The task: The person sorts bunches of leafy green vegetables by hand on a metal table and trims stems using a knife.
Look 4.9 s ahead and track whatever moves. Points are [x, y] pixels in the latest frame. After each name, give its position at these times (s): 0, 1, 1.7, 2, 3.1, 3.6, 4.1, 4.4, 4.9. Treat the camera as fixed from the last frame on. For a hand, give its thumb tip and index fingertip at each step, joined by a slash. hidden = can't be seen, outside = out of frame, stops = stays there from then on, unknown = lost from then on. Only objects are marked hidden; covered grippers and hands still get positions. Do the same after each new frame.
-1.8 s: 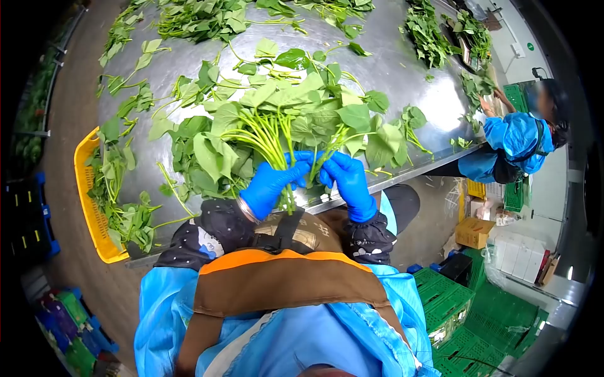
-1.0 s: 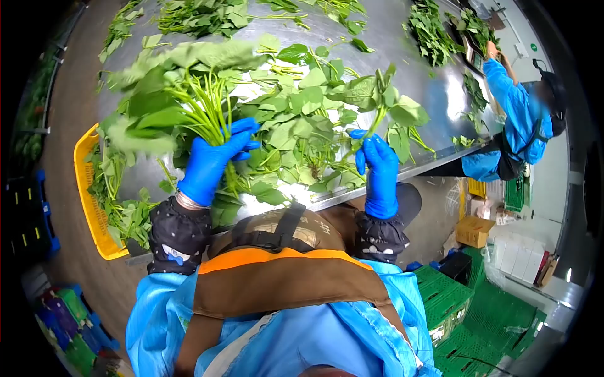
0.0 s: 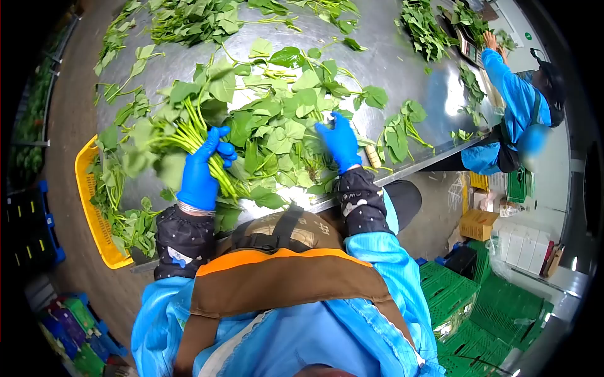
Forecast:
bunch of leafy greens: [184, 127] [165, 138] [232, 124] [222, 120] [274, 131] [311, 131] [386, 100] [398, 108] [468, 65]
leafy green sprig: hidden [248, 143] [303, 84] hidden hidden hidden hidden hidden hidden
leafy green sprig: hidden hidden hidden [353, 92] [320, 104] hidden hidden hidden hidden
left hand: [212, 131]/[225, 128] [185, 135]/[196, 128] [283, 144]/[293, 142] [259, 138]/[264, 133] [313, 174]/[314, 161] [353, 170]/[346, 151] [420, 127]/[404, 101] [403, 82]/[402, 71] [352, 97]/[346, 83]
right hand: [321, 126]/[325, 120] [296, 182]/[294, 178] [297, 158]/[291, 156] [347, 133]/[338, 126] [324, 190]/[335, 170] [333, 199]/[342, 175] [404, 150]/[397, 134] [420, 154]/[410, 137] [463, 101]/[461, 95]

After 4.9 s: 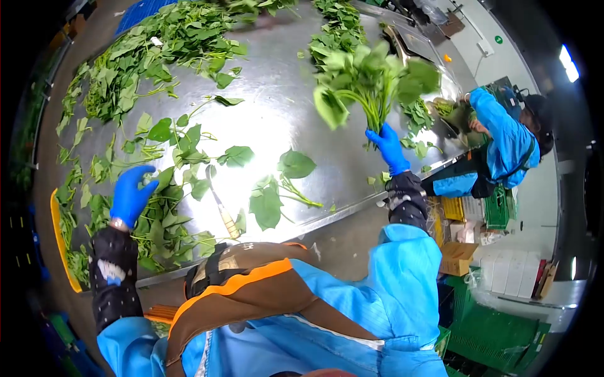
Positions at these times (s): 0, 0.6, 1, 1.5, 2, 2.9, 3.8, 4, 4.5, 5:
bunch of leafy greens: [375, 85] [353, 119] stops
thick bunch of leafy greens: [113, 87] [113, 87] [113, 87] [113, 87] [113, 87] [113, 87] [102, 97] [92, 81] [109, 63] [117, 52]
wooden-handled knife: [223, 209] [223, 209] [223, 209] [223, 209] [223, 210] [235, 206] stops
pile of loose leaf scraps: [162, 221] [162, 221] [136, 219] [117, 218] [113, 209] [70, 227] stops
left hand: [155, 184]/[151, 171] [139, 254]/[134, 252] [136, 218]/[113, 211] [82, 250]/[74, 245] [118, 227]/[114, 212] [78, 212]/[72, 205] [80, 211]/[74, 200] stops
right hand: [362, 138]/[364, 131] [376, 147]/[380, 136] [269, 167]/[263, 157] [226, 210]/[226, 205] [221, 227]/[220, 201] [222, 214]/[229, 198] [97, 114]/[95, 107] [74, 94]/[80, 85] [101, 66]/[101, 52] [106, 49]/[105, 41]

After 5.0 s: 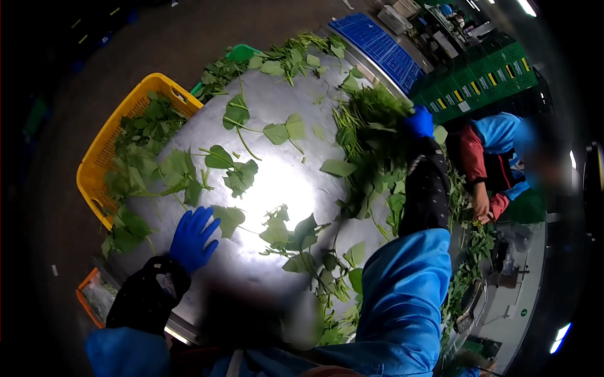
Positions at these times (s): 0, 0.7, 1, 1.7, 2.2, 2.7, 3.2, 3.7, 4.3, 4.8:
thick bunch of leafy greens: [389, 115] [393, 120] [466, 150] [392, 376] outside [317, 376] [299, 349] [252, 317] [246, 311] [245, 310]
wooden-handled knife: [336, 353] [336, 353] [336, 353] [336, 353] [336, 353] [336, 353] [336, 353] [329, 359] [335, 366] [301, 335]
left hand: [215, 244]/[217, 221] [213, 244]/[215, 221] [212, 244]/[214, 223] outside/[311, 365] [286, 375]/[295, 362] outside/[335, 372] [306, 344]/[311, 334] [271, 333]/[277, 322] stops
right hand: [404, 118]/[411, 105] [400, 130]/[410, 117] [482, 149]/[483, 139] outside/[392, 364] outside outside outside/[318, 372] [340, 372]/[348, 370] [331, 376]/[336, 371] [301, 349]/[307, 344]

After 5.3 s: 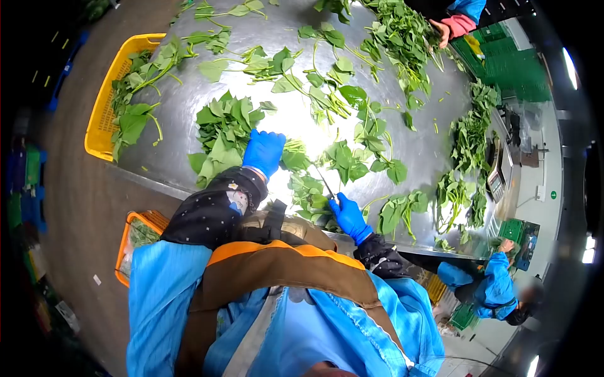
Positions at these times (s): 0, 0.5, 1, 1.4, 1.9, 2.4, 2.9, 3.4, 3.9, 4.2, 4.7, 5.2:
thick bunch of leafy greens: [245, 144] [229, 138] [268, 188] [253, 175] [242, 179] [315, 124] [324, 135] [302, 145] stops
wooden-handled knife: [328, 188] [344, 193] [341, 168] [358, 190] [368, 188] [387, 209] stops
leafy green sprig: hidden hidden hidden hidden hidden hidden hidden hidden [307, 125] [302, 128] [241, 149] [250, 130]
left hand: [272, 152]/[279, 141] [263, 152]/[273, 128] [283, 194]/[291, 175] [274, 186]/[279, 162] [254, 194]/[269, 164] [237, 162]/[258, 150] [284, 166]/[299, 131] [279, 171]/[284, 133] [305, 170]/[310, 171] [309, 171]/[310, 172] [255, 166]/[267, 157] [275, 154]/[280, 148]
right hand: [332, 196]/[335, 193] [342, 196]/[345, 196] [333, 173]/[340, 166] [351, 196]/[358, 188] [363, 194]/[366, 192] [390, 218]/[399, 210] [313, 170]/[321, 162] [282, 170]/[294, 170] [309, 184]/[311, 176] [320, 198]/[322, 193] [335, 181]/[332, 179] [335, 169]/[327, 168]

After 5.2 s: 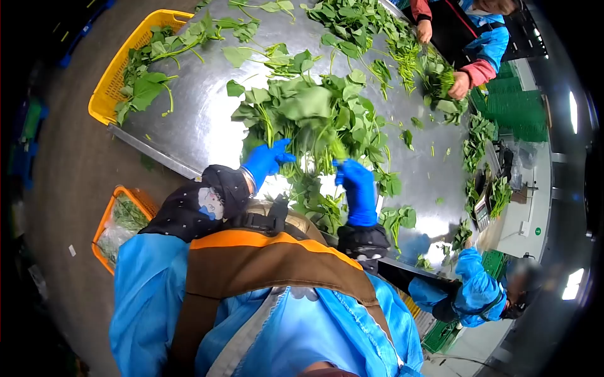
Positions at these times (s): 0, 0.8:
leafy green sprig: [264, 118] [273, 98]
leafy green sprig: [321, 123] [408, 121]
left hand: [284, 145]/[289, 142] [281, 122]/[287, 120]
right hand: [341, 167]/[332, 165] [373, 193]/[366, 194]

